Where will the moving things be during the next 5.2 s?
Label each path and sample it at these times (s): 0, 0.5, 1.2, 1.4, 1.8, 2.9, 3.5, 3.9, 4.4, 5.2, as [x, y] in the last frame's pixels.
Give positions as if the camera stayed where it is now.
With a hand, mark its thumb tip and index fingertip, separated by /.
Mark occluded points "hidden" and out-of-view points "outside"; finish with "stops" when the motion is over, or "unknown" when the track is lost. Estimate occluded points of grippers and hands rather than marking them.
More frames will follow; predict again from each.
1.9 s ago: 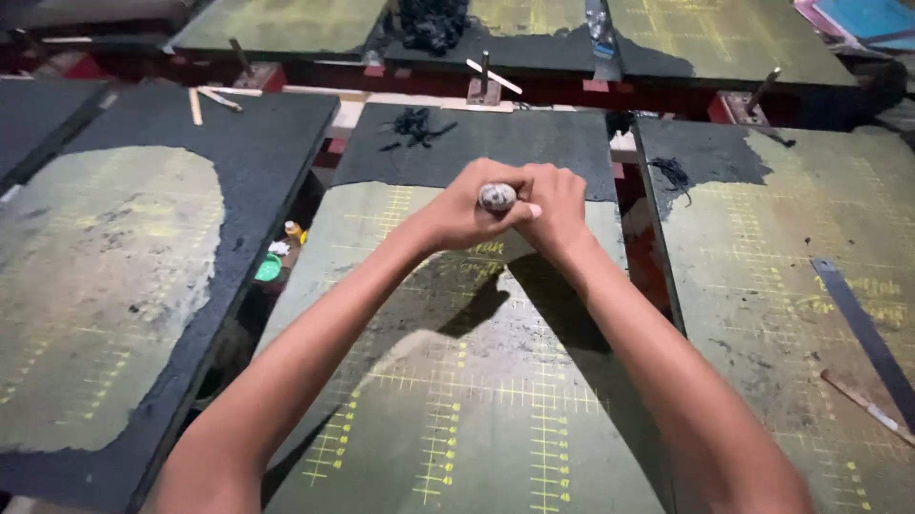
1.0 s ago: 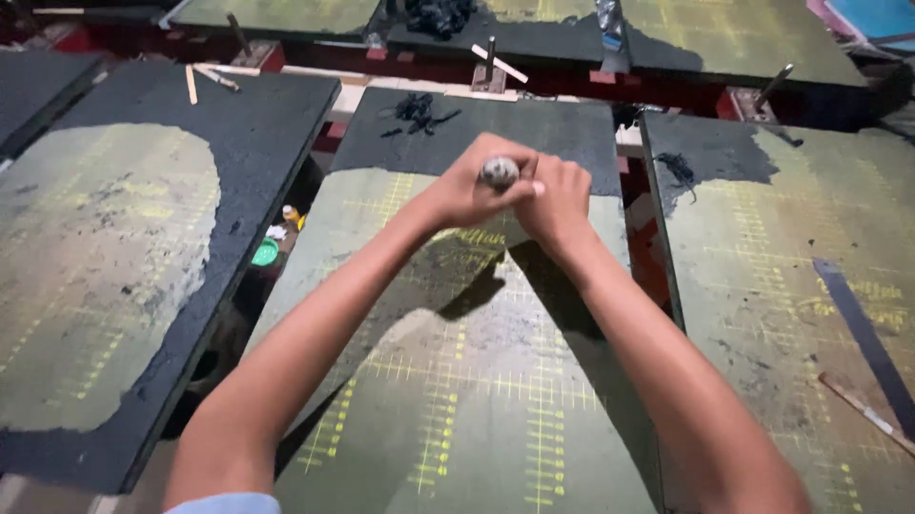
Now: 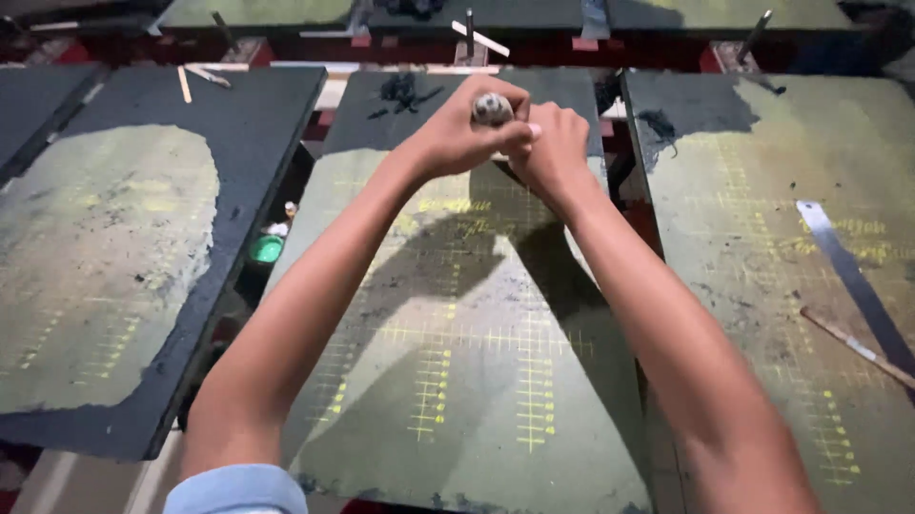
metal scraper with white wrapped handle: [493, 116] [508, 133] [523, 135] [527, 128] [513, 146] [418, 148] [406, 135] [371, 133] [344, 149] [356, 166]
left hand: [541, 127]/[508, 142] [547, 138]/[524, 146] [567, 152]/[535, 161] [568, 137]/[537, 148] [539, 166]/[517, 175] [457, 142]/[429, 152] [433, 145]/[409, 162] [415, 126]/[384, 146] [382, 143]/[365, 161] [370, 155]/[350, 174]
right hand: [517, 132]/[531, 144] [537, 139]/[542, 149] [545, 166]/[558, 169] [548, 155]/[558, 158] [511, 171]/[527, 175] [449, 150]/[456, 154] [433, 160]/[445, 155] [409, 147]/[420, 155] [389, 164]/[397, 166] [403, 170]/[413, 170]

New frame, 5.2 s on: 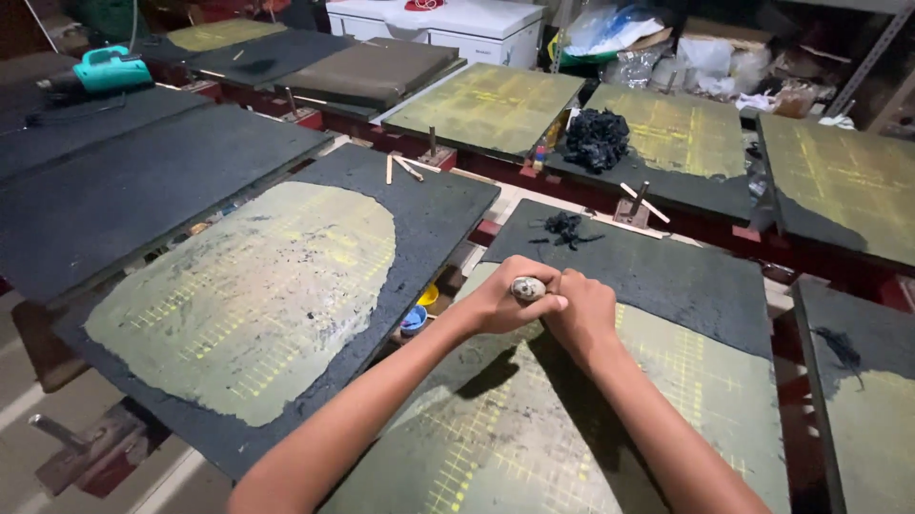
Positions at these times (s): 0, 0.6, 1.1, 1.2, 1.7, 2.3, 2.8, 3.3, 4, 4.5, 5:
metal scraper with white wrapped handle: [528, 290] [530, 305] [546, 272] [553, 301] [630, 382] [626, 386] [630, 382] [638, 351] [657, 367] stops
left hand: [562, 295]/[539, 305] [571, 311]/[543, 320] [579, 283]/[563, 291] [589, 311]/[574, 317] [669, 406]/[653, 396] [674, 390]/[657, 376] [661, 382]/[643, 367] [666, 396]/[656, 385] [681, 424]/[697, 428] [646, 376]/[663, 374] [664, 410]/[671, 401]
right hand: [557, 301]/[565, 304] [556, 311]/[563, 310] [561, 283]/[565, 283] [558, 309]/[567, 305] [652, 371]/[650, 360] [645, 340]/[638, 311] [657, 350]/[639, 312] [660, 344]/[642, 313] [653, 331]/[638, 317] [655, 346]/[637, 328] [646, 337]/[654, 334]

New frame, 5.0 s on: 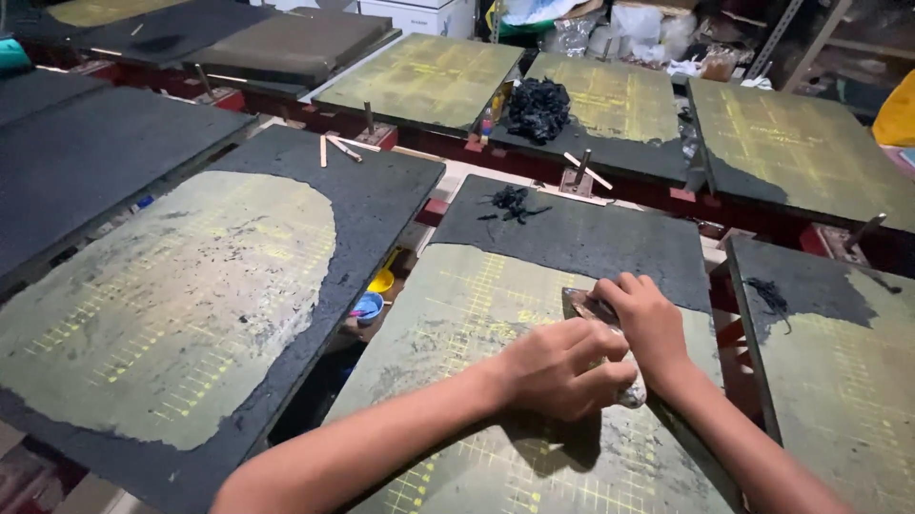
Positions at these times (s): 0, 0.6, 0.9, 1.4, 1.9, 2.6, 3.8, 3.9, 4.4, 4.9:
metal scraper with white wrapped handle: [606, 334] [598, 335] [601, 334] [600, 334] [598, 330] [597, 334] [596, 334] [597, 334] [574, 347] [484, 281]
left hand: [620, 382]/[626, 372] [621, 401]/[627, 379] [620, 398]/[628, 379] [628, 412]/[627, 381] [627, 421]/[622, 391] [628, 426]/[621, 388] [629, 397]/[627, 384] [625, 397]/[630, 383] [626, 404]/[604, 376] [510, 293]/[500, 284]
right hand: [599, 307]/[606, 303] [598, 315]/[597, 303] [597, 313]/[600, 304] [594, 313]/[597, 302] [600, 311]/[596, 297] [600, 308]/[593, 294] [599, 310]/[586, 295] [599, 310]/[587, 294] [562, 318]/[571, 316] [494, 275]/[504, 275]

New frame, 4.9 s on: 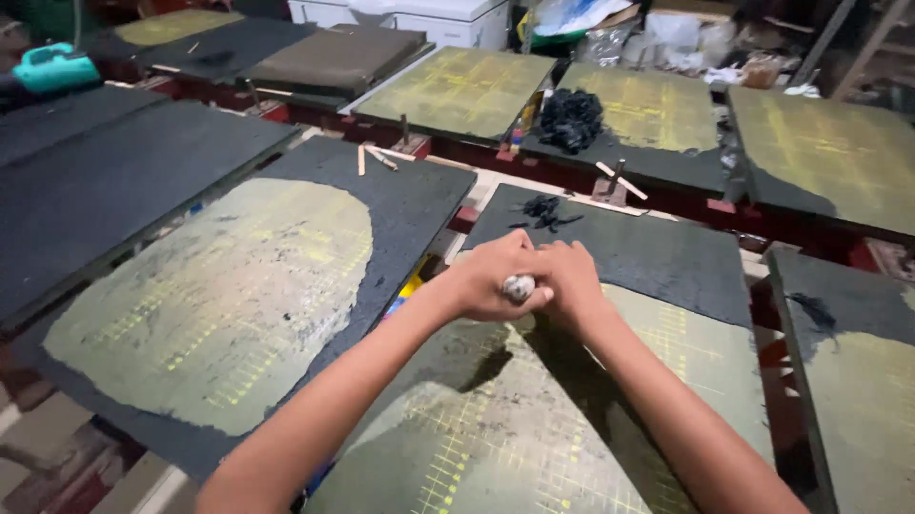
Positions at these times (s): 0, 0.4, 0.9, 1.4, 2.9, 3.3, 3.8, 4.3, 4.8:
metal scraper with white wrapped handle: [519, 287] [504, 315] [497, 299] [506, 327] [494, 277] [498, 272] [508, 286] [494, 275] [501, 284]
left hand: [545, 299]/[535, 290] [541, 330]/[524, 324] [531, 305]/[515, 303] [540, 330]/[521, 329] [524, 274]/[519, 262] [530, 272]/[515, 267] [540, 281]/[534, 271] [529, 269]/[518, 263] [530, 279]/[522, 274]
right hand: [528, 282]/[538, 282] [525, 289]/[533, 296] [521, 268]/[530, 275] [518, 275]/[530, 279] [514, 276]/[521, 264] [516, 273]/[515, 261] [523, 272]/[531, 276] [520, 271]/[525, 268] [509, 277]/[524, 272]

